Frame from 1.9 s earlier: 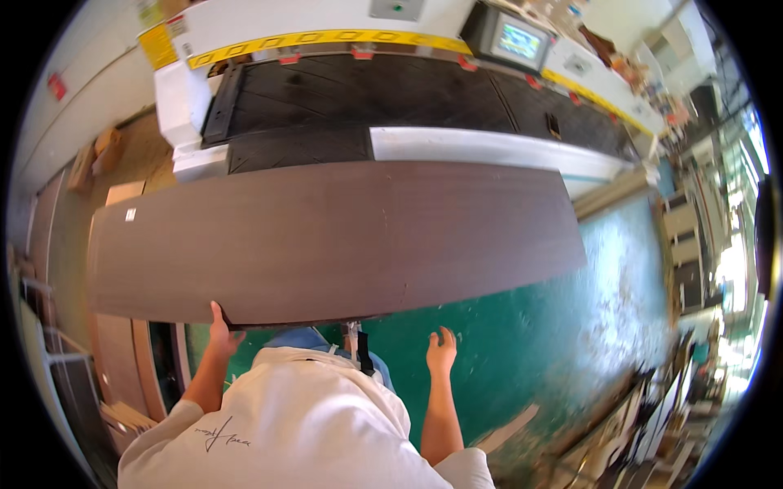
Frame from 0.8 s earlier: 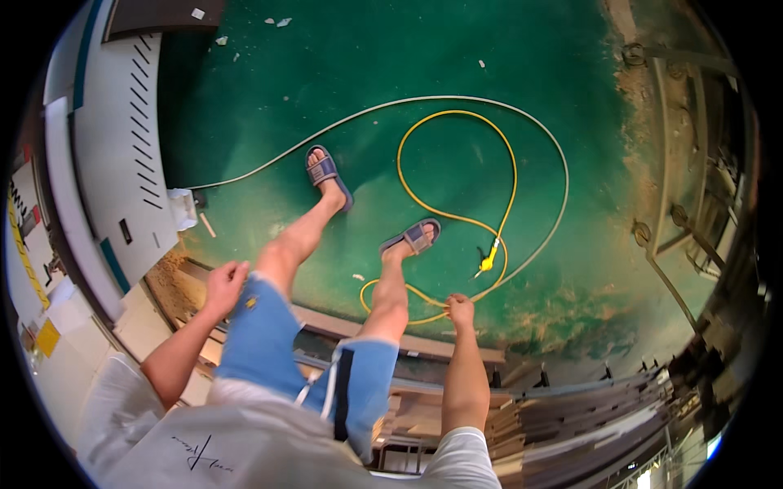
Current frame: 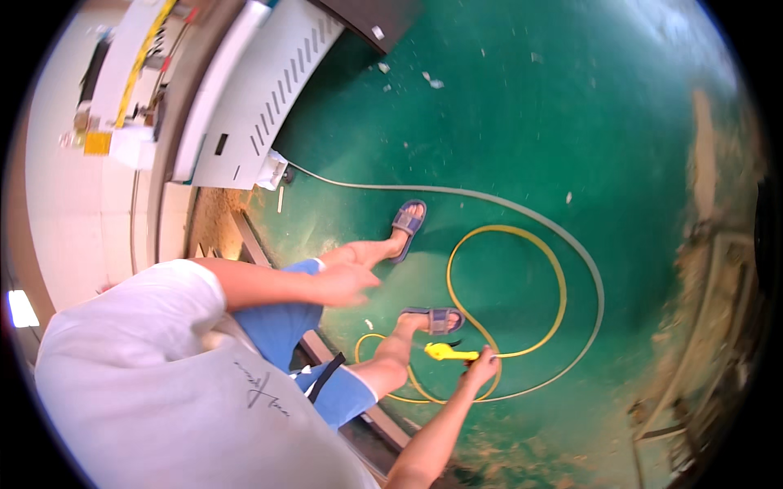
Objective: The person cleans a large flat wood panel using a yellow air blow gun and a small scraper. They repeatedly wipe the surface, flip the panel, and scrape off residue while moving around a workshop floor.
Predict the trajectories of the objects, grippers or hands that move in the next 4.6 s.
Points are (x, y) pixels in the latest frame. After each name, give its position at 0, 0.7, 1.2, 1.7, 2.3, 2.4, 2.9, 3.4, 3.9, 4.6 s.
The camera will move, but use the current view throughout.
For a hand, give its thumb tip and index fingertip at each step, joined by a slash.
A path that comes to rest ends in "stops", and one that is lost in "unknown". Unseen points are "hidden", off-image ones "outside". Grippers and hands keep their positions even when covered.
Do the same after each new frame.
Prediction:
yellow air blow gun with hose: (445, 352) outside hidden hidden hidden hidden hidden hidden hidden hidden
right hand: (488, 342)/(484, 347) outside unknown

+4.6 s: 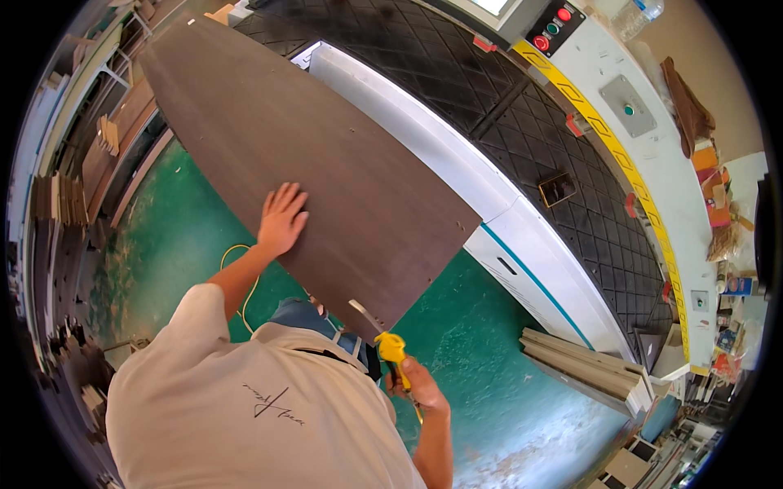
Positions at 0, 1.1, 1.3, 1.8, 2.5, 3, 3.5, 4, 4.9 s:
yellow air blow gun with hose: (391, 350) (275, 158) (275, 132) (203, 82) (174, 58) (161, 42) (168, 24) (172, 42) (149, 151)
left hand: (305, 214)/(302, 192) (198, 121)/(196, 109) (187, 107)/(185, 96) (170, 85)/(169, 78) (169, 71)/(168, 63) (153, 53)/(150, 52) (155, 51)/(153, 47) (201, 16)/(202, 10) (162, 99)/(176, 82)
right hand: (418, 348)/(398, 364) (284, 159)/(270, 175) (276, 134)/(267, 148) (205, 82)/(198, 97) (175, 55)/(172, 68) (162, 38)/(161, 47) (169, 22)/(167, 29) (170, 39)/(167, 50) (142, 156)/(142, 159)

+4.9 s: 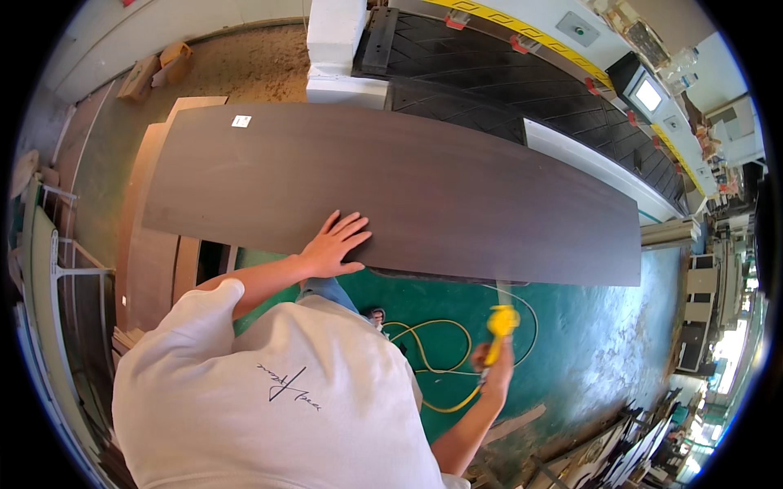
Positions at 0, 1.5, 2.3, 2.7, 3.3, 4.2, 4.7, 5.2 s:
yellow air blow gun with hose: (500, 325) (505, 296) (549, 263) (554, 302) (546, 294) (573, 316) (561, 288) (505, 263)
small metal scraper: hidden (630, 59) (611, 232) (622, 219) (630, 251) (639, 250) (605, 195) (621, 204)
left hand: (359, 263)/(368, 228) (511, 298)/(503, 287) (558, 265)/(543, 268) (563, 301)/(551, 298) (552, 285)/(544, 295) (583, 322)/(567, 325) (568, 290)/(554, 282) (517, 271)/(506, 270)
right hand: (505, 335)/(487, 341) (625, 53)/(628, 50) (615, 234)/(611, 230) (621, 221)/(624, 221) (633, 254)/(632, 253) (637, 250)/(637, 252) (604, 192)/(603, 194) (624, 203)/(624, 205)

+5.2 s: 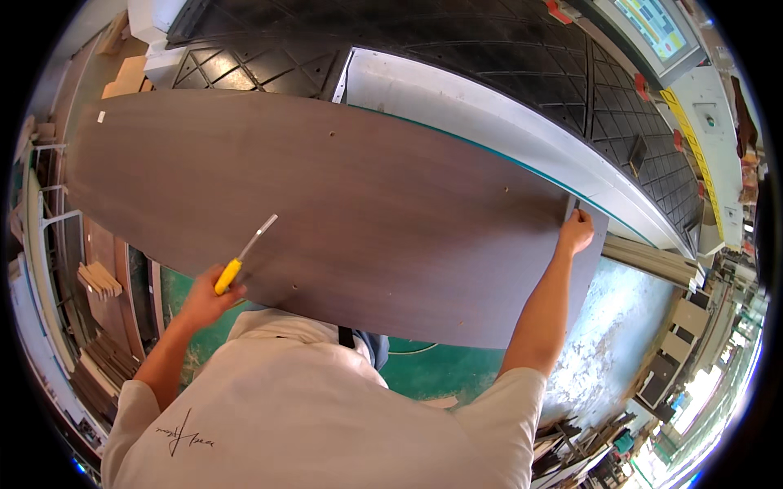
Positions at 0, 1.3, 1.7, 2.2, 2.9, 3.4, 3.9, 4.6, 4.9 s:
yellow air blow gun with hose: (228, 275) (138, 247) (115, 229) (103, 243) (76, 230) (82, 238) (82, 259) (86, 249) (102, 280)
small metal scraper: (571, 207) (434, 143) (259, 100) (457, 151) (165, 89) (158, 89) (103, 91) (72, 194) (76, 196)
left hand: (243, 288)/(233, 282) (153, 253)/(148, 248) (125, 234)/(123, 228) (109, 250)/(112, 249) (79, 234)/(81, 232) (83, 240)/(85, 237) (84, 258)/(87, 258) (86, 248)/(90, 248) (103, 275)/(108, 275)
right hand: (577, 207)/(577, 209) (429, 139)/(436, 140) (255, 100)/(265, 97) (447, 148)/(455, 151) (159, 89)/(170, 85) (154, 90)/(161, 89) (101, 93)/(105, 90) (71, 193)/(72, 192) (76, 192)/(76, 192)

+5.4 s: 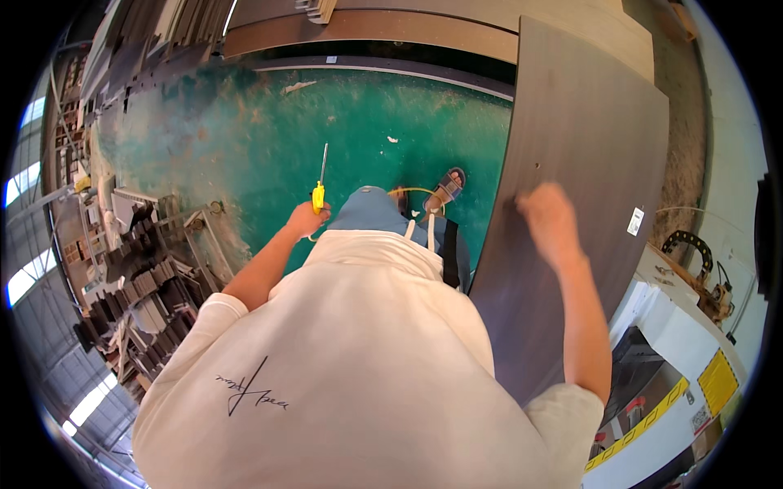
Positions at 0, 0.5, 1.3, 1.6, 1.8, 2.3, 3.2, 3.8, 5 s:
yellow air blow gun with hose: (318, 197) (315, 245) (303, 339) (309, 355) (311, 358) (318, 383) (395, 486) (376, 474) (467, 346)
small metal scraper: (521, 200) (503, 249) (467, 335) (429, 401) (418, 421) (395, 451) (397, 463) (406, 455) outside
left hand: (329, 213)/(328, 209) (324, 251)/(325, 241) (309, 342)/(308, 336) (314, 363)/(310, 355) (316, 366)/(312, 358) (317, 388)/(313, 382) (389, 485)/(386, 483) (367, 474)/(362, 468) (461, 356)/(449, 338)
right hand: (527, 204)/(529, 208) (511, 256)/(511, 255) (474, 340)/(476, 338) (435, 403)/(435, 403) (423, 424)/(423, 424) (400, 455)/(398, 455) (398, 465)/(400, 462) (407, 457)/(413, 454) outside

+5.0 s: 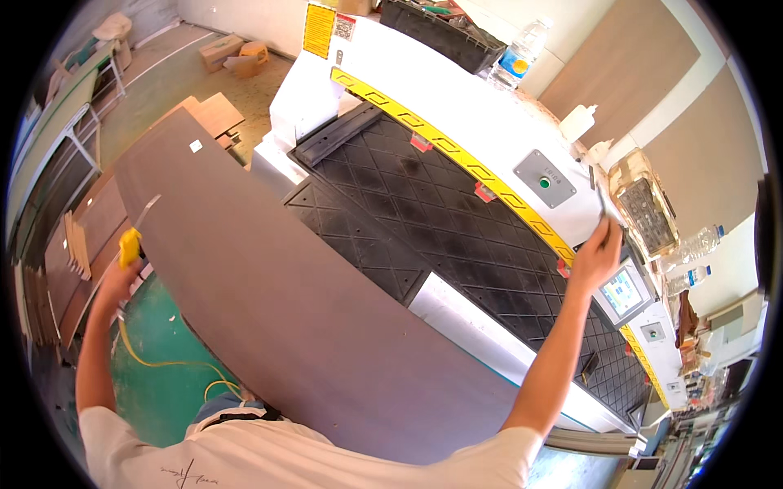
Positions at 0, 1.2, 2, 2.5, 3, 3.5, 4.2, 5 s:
large dark brown wood panel: (300, 324) (300, 324) (321, 312) (289, 257) (313, 252) (277, 309) (221, 280) (278, 313)
yellow air blow gun with hose: (130, 248) (290, 382) (381, 465) (539, 483) (554, 323) (491, 331) (457, 426) outside
left hand: (139, 261)/(137, 268) (169, 282)/(179, 254) (174, 279)/(194, 271) (162, 135)/(170, 118) (276, 101)/(272, 103) (261, 167)/(255, 167) (101, 159)/(103, 156) (138, 295)/(146, 297)
right hand: (604, 220)/(609, 212) (277, 389)/(282, 385) (371, 454)/(368, 452) (533, 461)/(554, 445) (539, 309)/(538, 322) (474, 331)/(478, 343) (392, 384)/(401, 383) outside/(397, 486)

